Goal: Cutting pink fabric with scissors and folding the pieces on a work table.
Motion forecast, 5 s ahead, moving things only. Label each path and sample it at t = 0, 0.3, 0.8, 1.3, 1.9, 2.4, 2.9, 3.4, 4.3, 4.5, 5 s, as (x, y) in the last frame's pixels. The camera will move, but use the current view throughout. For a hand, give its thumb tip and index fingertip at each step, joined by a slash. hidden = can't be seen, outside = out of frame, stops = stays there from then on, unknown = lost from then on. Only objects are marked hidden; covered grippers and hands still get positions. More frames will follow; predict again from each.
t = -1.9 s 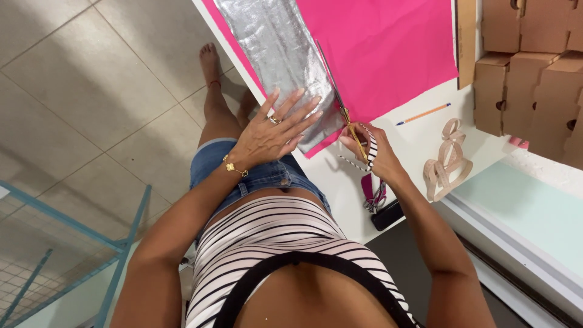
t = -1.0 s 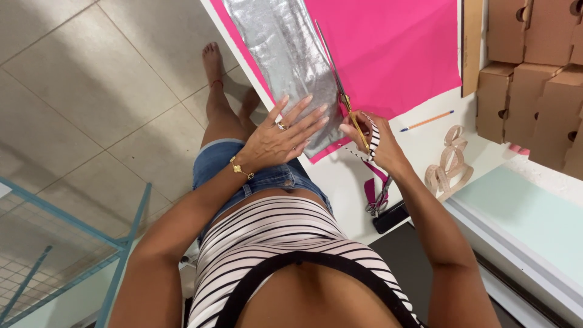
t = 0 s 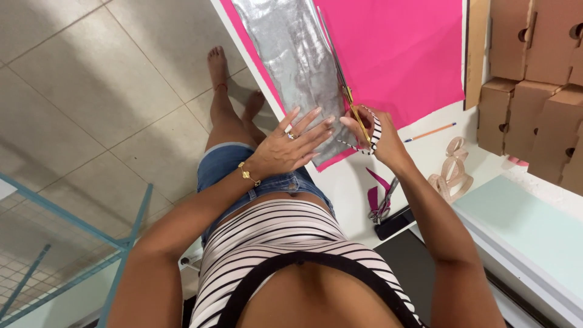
gold-handled scissors: (348, 94) (346, 86) (342, 73) (338, 62) (335, 47) (332, 32) (329, 21) (326, 14) outside stops
left hand: (321, 154)/(336, 131) (320, 153)/(335, 131) (319, 153)/(334, 131) (320, 156)/(336, 133) (321, 157)/(335, 132) (323, 159)/(335, 132) (326, 156)/(335, 132) (335, 140)/(337, 120) outside outside unknown
right hand: (342, 121)/(347, 123) (339, 114)/(342, 117) (338, 100)/(342, 106) (333, 87)/(337, 92) (329, 77)/(337, 87) (325, 60)/(336, 76) (322, 50)/(334, 67) (320, 45)/(336, 62) (303, 4)/(332, 29) (301, 0)/(329, 29) outside/(323, 30)

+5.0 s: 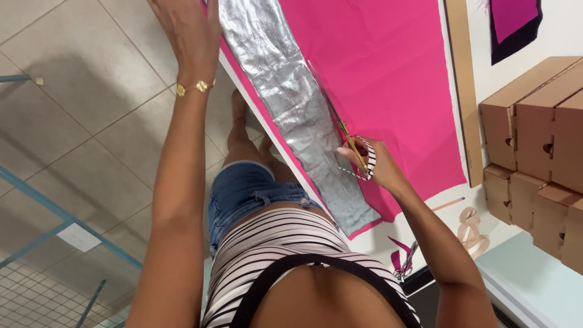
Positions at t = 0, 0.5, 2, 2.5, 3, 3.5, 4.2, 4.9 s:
gold-handled scissors: (343, 127) (343, 125) (330, 98) (323, 89) (317, 77) (312, 66) (307, 55) (294, 31)
right hand: (337, 148)/(352, 161) (339, 147)/(357, 160) (326, 121)/(340, 135) (321, 110)/(341, 124) (315, 99)/(341, 114) (308, 88)/(335, 104) (301, 78)/(331, 94) (291, 54)/(324, 69)

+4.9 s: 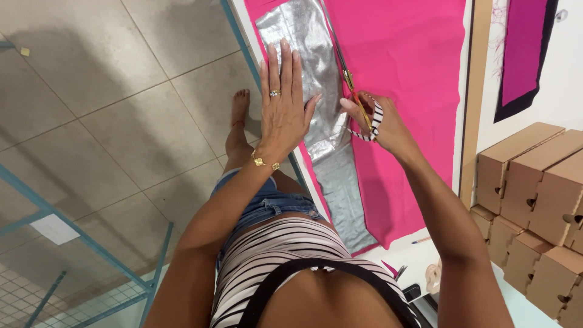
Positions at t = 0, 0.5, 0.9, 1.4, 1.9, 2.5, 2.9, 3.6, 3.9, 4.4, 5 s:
gold-handled scissors: (348, 79) (347, 68) (345, 61) (342, 47) (338, 34) (333, 24) (332, 20) (435, 179) (421, 200) (417, 202) (423, 202)
silver fabric strip with white back: (326, 131) (326, 131) (326, 131) (326, 131) (326, 131) (326, 131) (326, 131) (326, 131) (326, 131) (324, 151) (346, 183)
large pink fabric sheet: (408, 109) (408, 109) (408, 109) (408, 109) (408, 109) (408, 109) (408, 109) (374, 79) (343, 74) stops
pink fabric strip: hidden hidden hidden hidden hidden hidden hidden (300, 155) (300, 155) (300, 161) (327, 197)
left hand: (322, 90)/(298, 55) (320, 91)/(297, 53) (321, 91)/(298, 53) (319, 91)/(298, 53) (320, 92)/(298, 54) (321, 94)/(298, 55) (323, 98)/(300, 59) outside (327, 47)/(336, 8) outside (308, 18)/(296, 2)
right hand: (340, 99)/(369, 118) (338, 88)/(347, 109) (336, 82)/(345, 104) (333, 69)/(340, 95) (330, 55)/(338, 85) (323, 43)/(334, 73) (324, 43)/(336, 70) (413, 201)/(438, 184) (411, 230)/(433, 210) (356, 240)/(363, 251) (414, 216)/(437, 216)

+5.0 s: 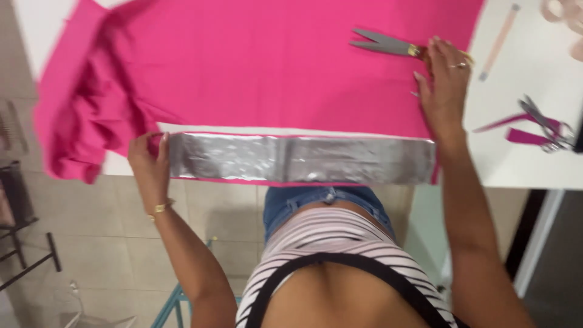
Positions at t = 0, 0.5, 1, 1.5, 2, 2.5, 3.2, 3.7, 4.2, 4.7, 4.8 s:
gold-handled scissors: (413, 50) (478, 58) (515, 79) (516, 87) stops
silver fabric strip with white back: (291, 159) (285, 154) (285, 154) (285, 154) (287, 157) (300, 150) (290, 96) (294, 97) (284, 87) (289, 91) (289, 96)
large pink fabric sheet: (264, 68) (274, 71) (294, 82) (295, 89) (278, 42) stops
pink fabric strip: (291, 182) (281, 179) (281, 179) (281, 179) (282, 184) (306, 176) (285, 128) (291, 121) stops
left hand: (164, 134)/(154, 138) (120, 96)/(112, 90) (178, 54)/(165, 26) (190, 78)/(174, 48) (178, 145)/(152, 144) (181, 149)/(167, 151) (160, 72)/(150, 67) (148, 76)/(147, 75) (112, 51)/(118, 40) (148, 96)/(151, 97) (156, 103)/(162, 98)
right hand: (416, 74)/(430, 46) (482, 70)/(481, 55) (512, 82)/(518, 65) (422, 85)/(438, 58) (438, 146)/(466, 142) (434, 157)/(444, 161) (444, 105)/(461, 98) (430, 101)/(451, 93) (460, 81)/(465, 75) (453, 128)/(449, 119) (444, 126)/(437, 119)

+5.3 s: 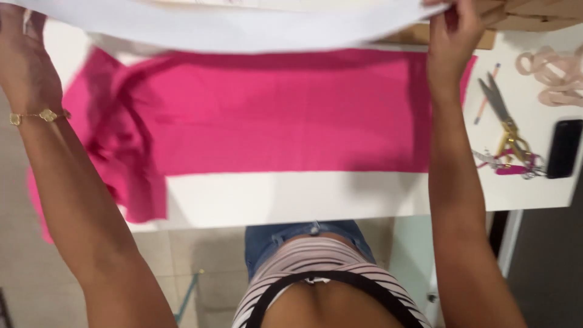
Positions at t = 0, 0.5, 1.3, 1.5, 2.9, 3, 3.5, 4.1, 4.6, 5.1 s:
large pink fabric sheet: (273, 96) (273, 96) (277, 99) (299, 102) stops
pink fabric strip: (296, 149) (296, 149) (296, 149) (296, 149) (323, 146) (324, 146) (305, 143) (295, 146) (278, 161) (316, 162)
left hand: outside (45, 33)/(27, 15) (127, 110)/(128, 84) (160, 124)/(157, 98) (182, 137)/(181, 133) (186, 139)/(181, 136) (179, 145)/(166, 153) (178, 143)/(169, 139) (160, 170)/(150, 173) (192, 162)/(177, 153)
right hand: (439, 8)/(432, 6) outside (380, 122)/(403, 100) (413, 130)/(439, 114) (453, 140)/(462, 136) (453, 141)/(461, 135) (447, 153)/(462, 142) (447, 154)/(462, 144) (379, 157)/(390, 141) (408, 145)/(425, 125)

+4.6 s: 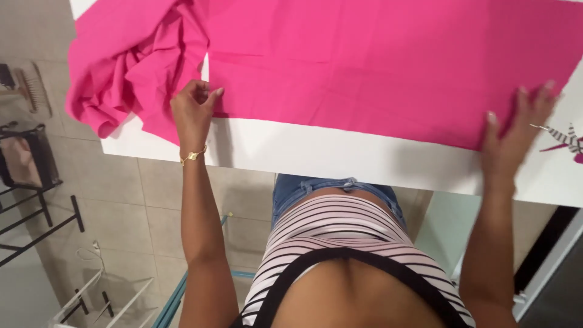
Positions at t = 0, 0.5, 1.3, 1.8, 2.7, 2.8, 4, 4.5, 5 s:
pink fabric strip: (351, 100) (398, 107) stops
left hand: (221, 90)/(211, 92) (250, 84)/(234, 71) (321, 95)/(307, 58) (274, 41)/(260, 1) (537, 163)/(547, 132) (541, 165)/(547, 133) outside/(582, 122) stops
right hand: (497, 109)/(526, 86) (558, 94)/outside (558, 113)/outside (572, 101)/outside outside outside outside outside outside

